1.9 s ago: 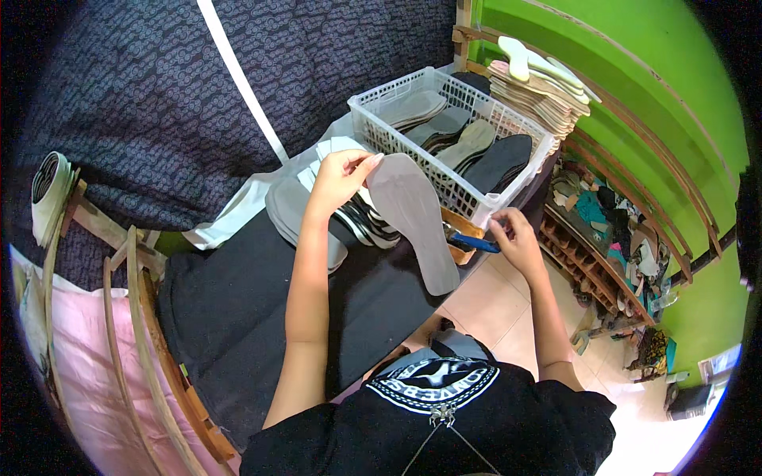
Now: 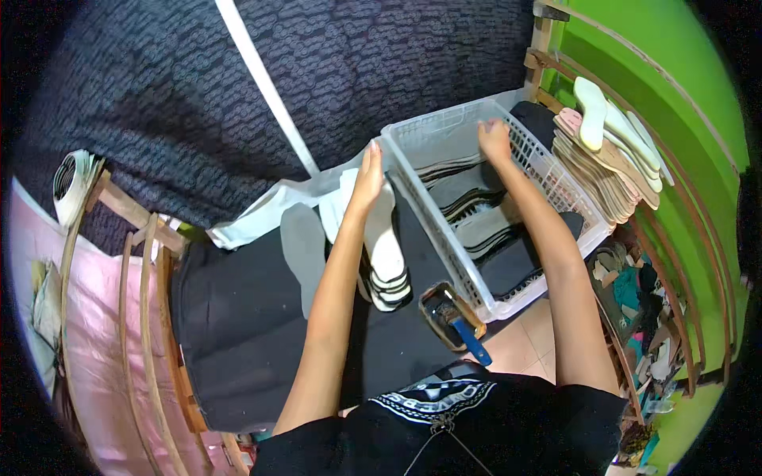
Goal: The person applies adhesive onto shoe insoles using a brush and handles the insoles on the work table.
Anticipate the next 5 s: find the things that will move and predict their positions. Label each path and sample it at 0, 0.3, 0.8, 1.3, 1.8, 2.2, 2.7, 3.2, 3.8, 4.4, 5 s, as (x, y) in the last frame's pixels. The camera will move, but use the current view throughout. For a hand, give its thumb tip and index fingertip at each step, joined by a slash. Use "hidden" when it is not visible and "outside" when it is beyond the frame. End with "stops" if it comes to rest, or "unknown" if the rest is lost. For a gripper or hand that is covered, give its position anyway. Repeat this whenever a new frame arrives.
gray insole: (441, 145) (456, 148) stops
gray insole: (306, 256) (306, 256) (310, 256) (300, 264) (350, 348) (374, 350) (390, 352) stops
blue-handled brush: (466, 333) (466, 333) (466, 333) (466, 333) (466, 333) (466, 333) (464, 331) (474, 336) (486, 340) (365, 354) (368, 350)
left hand: (373, 146)/(378, 143) (301, 209)/(310, 198) (272, 283)/(289, 263) (271, 296)/(289, 272) (285, 318)/(319, 299) (316, 315)/(340, 311) (336, 320)/(358, 313) (334, 318)/(357, 312) (345, 318)/(360, 319) (348, 322)/(354, 322) (351, 322)/(356, 322)
right hand: (479, 123)/(490, 123) (369, 149)/(378, 153) (310, 285)/(330, 249) (332, 302)/(334, 265) (387, 368)/(378, 343) (484, 366)/(516, 365) (481, 346)/(491, 337) (485, 353)/(489, 346) (516, 359)/(518, 349) (366, 357)/(376, 350) (366, 351)/(381, 341)

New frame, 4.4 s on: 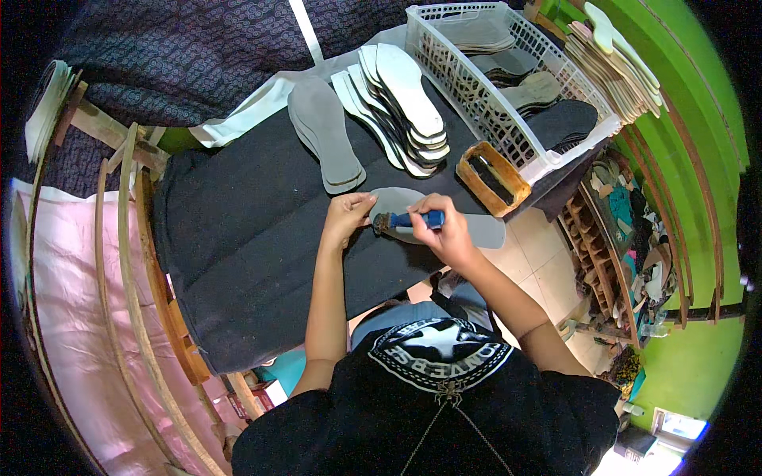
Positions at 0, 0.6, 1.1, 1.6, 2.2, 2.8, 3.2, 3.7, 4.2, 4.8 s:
blue-handled brush: (408, 220) (410, 217) (435, 212) (462, 224) (466, 224) (475, 230) (457, 220) (418, 195) (420, 179) (420, 192)
right hand: (412, 221)/(427, 208) (411, 215)/(429, 198) (425, 204)/(445, 187) (450, 215)/(471, 199) (455, 214)/(471, 198) (469, 221)/(488, 206) (453, 214)/(470, 200) (410, 194)/(427, 175) (416, 170)/(436, 152) (419, 185)/(439, 169)

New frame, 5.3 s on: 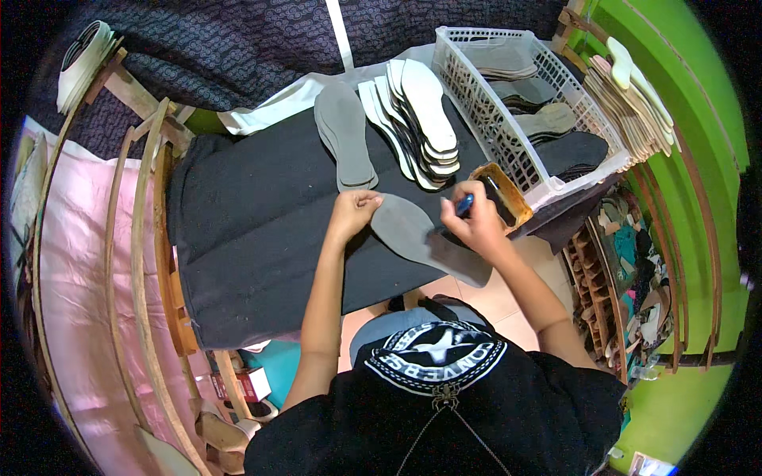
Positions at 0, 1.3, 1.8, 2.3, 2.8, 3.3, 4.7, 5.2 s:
gray insole: (429, 240) (405, 221) (408, 225) stops
blue-handled brush: (458, 209) (421, 222) (439, 225) (478, 263) (470, 258) (415, 223) (429, 219) (438, 206)
left hand: (381, 199)/(381, 198) (375, 173)/(372, 173) stops
right hand: (442, 209)/(458, 192) (414, 219)/(427, 200) (426, 224)/(439, 205) (470, 258)/(479, 249) (469, 253)/(481, 253) (419, 219)/(427, 202) (419, 217)/(437, 202) (433, 200)/(447, 192)

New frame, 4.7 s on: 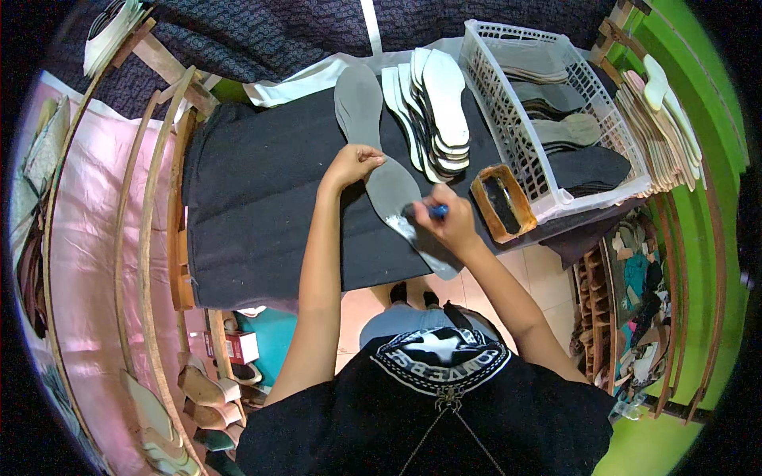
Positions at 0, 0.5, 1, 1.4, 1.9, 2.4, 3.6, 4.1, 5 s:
blue-handled brush: (426, 212) (437, 200) (465, 236) (478, 267) (478, 257) (456, 282) (442, 244) (463, 249) (478, 285)
right hand: (417, 209)/(437, 197) (433, 194)/(448, 188) (456, 219)/(471, 211) (479, 260)/(495, 259) (471, 239)/(481, 235) (453, 275)/(468, 287) (447, 238)/(461, 238) (467, 242)/(479, 244) (485, 276)/(496, 276)

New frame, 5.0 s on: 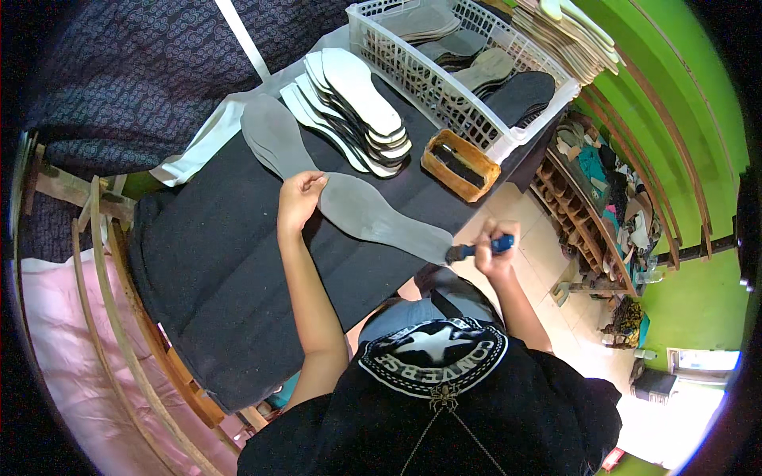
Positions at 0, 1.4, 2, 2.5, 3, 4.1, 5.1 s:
gray insole: (382, 220) (441, 127) (458, 84) (422, 17) (413, 26) (426, 21) (426, 21)
gray insole: (279, 139) (279, 139) (279, 139) (279, 139) (279, 139) (282, 148) (390, 210)
blue-handled brush: (480, 249) (499, 174) stops
left hand: (324, 179)/(325, 178) (419, 53)/(416, 53) (455, 0)/(447, 6) (343, 14)/(336, 21) (352, 23)/(353, 30) (248, 193)/(253, 164) (328, 195)/(338, 189)
right hand: (480, 237)/(491, 232) (540, 117)/(541, 120) (480, 19)/(474, 25) (473, 10)/(471, 16) (454, 16)/(460, 7) (280, 156)/(296, 126) (414, 236)/(399, 207)

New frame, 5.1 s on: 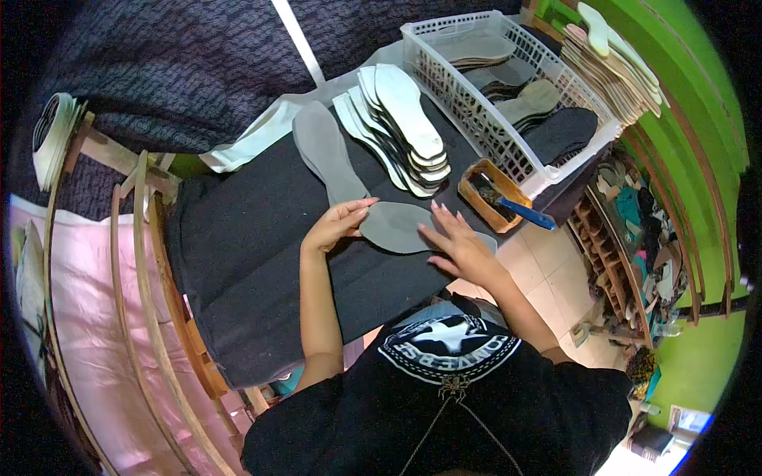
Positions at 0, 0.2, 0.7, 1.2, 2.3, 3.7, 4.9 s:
gray insole: (419, 231) (429, 233) (445, 233) (451, 233) (448, 232) (437, 228) (435, 233)
blue-handled brush: (520, 211) (520, 211) (517, 211) (515, 207) (538, 214) (440, 239) (451, 227)
left hand: (365, 207)/(376, 203) (371, 213)/(378, 204) (387, 214)/(393, 202) (390, 213)/(394, 205) (392, 215)/(393, 213) (397, 217)/(396, 218) (395, 219)/(396, 220)
right hand: (440, 258)/(429, 229) (492, 269)/(494, 250) (534, 216)/(540, 205) (534, 223)/(539, 212) (576, 228)/(574, 217) (441, 230)/(456, 224) (457, 224)/(478, 210)

